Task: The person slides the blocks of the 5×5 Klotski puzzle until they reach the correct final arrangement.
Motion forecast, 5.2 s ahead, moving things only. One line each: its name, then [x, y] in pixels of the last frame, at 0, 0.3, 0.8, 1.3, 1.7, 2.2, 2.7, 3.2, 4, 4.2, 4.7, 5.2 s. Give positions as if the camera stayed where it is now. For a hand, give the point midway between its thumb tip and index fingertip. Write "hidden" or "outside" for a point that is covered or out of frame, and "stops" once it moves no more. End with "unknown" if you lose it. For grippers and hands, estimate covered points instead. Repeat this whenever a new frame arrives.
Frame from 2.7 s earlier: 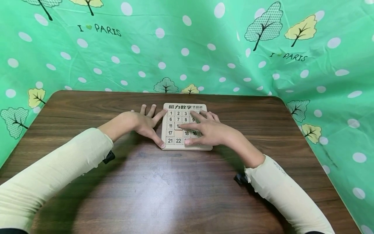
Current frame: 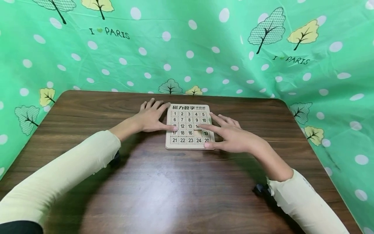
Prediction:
wooden tile number 19: [206, 133] [206, 133] [206, 133] [198, 132] stops
wooden tile number 20: [207, 140] [207, 140] [207, 140] [207, 140] [207, 140] [207, 140] [207, 138] [205, 131] stops
wooden tile number 23: [191, 140] [191, 140] [191, 140] [191, 140] [191, 140] [191, 140] [191, 140] [191, 140] [191, 140] [191, 140] [191, 138] [198, 138]
right hand: [207, 135] [210, 136] [218, 143] [210, 142] [209, 142] [196, 143] [210, 144] [209, 138] [212, 143] [212, 143] [200, 147] [208, 146]

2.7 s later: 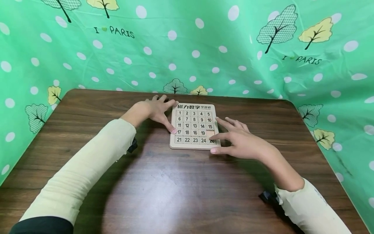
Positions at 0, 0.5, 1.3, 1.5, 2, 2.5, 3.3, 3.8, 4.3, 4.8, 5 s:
wooden tile number 20: [212, 140] [211, 132] [211, 132] [211, 132] [211, 132] [211, 132] [211, 132] [211, 132] hidden hidden hidden
wooden tile number 23: [195, 140] [195, 140] [195, 140] [195, 140] [196, 140] [204, 140] hidden hidden hidden hidden hidden
wooden tile number 22: [187, 140] [187, 140] [187, 140] [187, 140] [187, 140] [187, 140] [191, 140] [196, 139] stops
wooden tile number 21: [179, 140] [179, 140] [179, 140] [179, 140] [179, 140] [179, 140] [179, 140] [179, 140] [181, 140] [188, 140] [188, 140]
right hand: [216, 146] [215, 139] [218, 145] [218, 145] [205, 149] [213, 148] [201, 150] [203, 149] [190, 151] [199, 150] [194, 147]

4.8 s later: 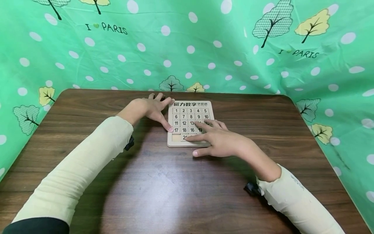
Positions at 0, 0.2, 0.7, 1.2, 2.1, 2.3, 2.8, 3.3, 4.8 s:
wooden tile number 18: [185, 130] [185, 130] [185, 130] [185, 130] [176, 131] stops
wooden tile number 16: [192, 130] [192, 130] [192, 130] [192, 130] hidden hidden [191, 130] [184, 130] [184, 130]
wooden tile number 17: [176, 130] [176, 130] [176, 132] [176, 138] stops
right hand: [195, 147] [191, 145] [186, 143] [189, 145] [184, 141] [189, 139] [200, 140] [194, 141] [196, 146]

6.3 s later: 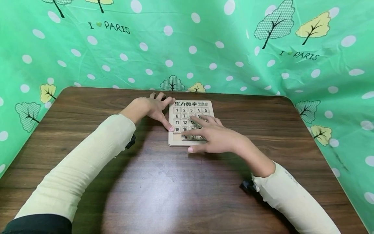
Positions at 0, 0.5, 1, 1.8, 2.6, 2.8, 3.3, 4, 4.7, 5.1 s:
wooden tile number 18: [177, 129] [177, 135] [177, 137] [177, 137] [177, 137] [177, 137] [181, 137] [186, 137] stops
wooden tile number 16: [185, 129] [185, 129] [185, 129] [177, 129] [177, 129] [177, 129] [177, 129] [177, 129] [177, 134] [177, 137]
wooden tile number 17: [186, 137] [186, 137] [186, 137] [186, 137] [185, 130] stops

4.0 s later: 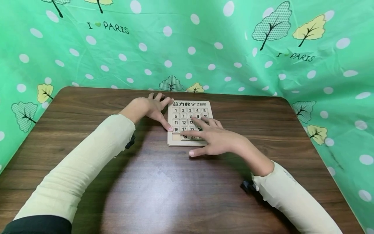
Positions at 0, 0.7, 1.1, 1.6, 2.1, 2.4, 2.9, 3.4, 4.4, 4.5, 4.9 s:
wooden tile number 16: [176, 129] [177, 135] stops
wooden tile number 22: [192, 129] [192, 129] [192, 129] [192, 129] [192, 129] [192, 129] [192, 129] [192, 129] [192, 133] [192, 135] [193, 138]
wooden tile number 21: [193, 138] [193, 138] [193, 138] [193, 138] [193, 138] [193, 138] [193, 137] [185, 137] stops
wooden tile number 17: [184, 129] [184, 129] [184, 129] [177, 130] stops

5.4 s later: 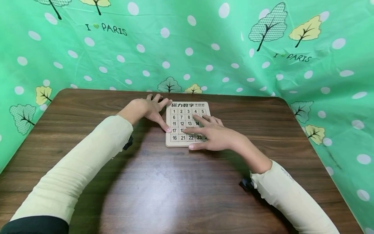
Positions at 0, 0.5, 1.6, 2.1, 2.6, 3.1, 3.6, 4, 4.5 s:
wooden tile number 18: [182, 131] [191, 130] hidden [190, 131] stops
wooden tile number 16: [175, 138] [175, 138] [175, 138] [174, 137] [175, 130] stops
wooden tile number 17: [174, 131] [174, 131] [183, 130] stops
right hand: [192, 140] [201, 138] [192, 139] [182, 147] [184, 138] [206, 131] [215, 133] [211, 145] [192, 150]

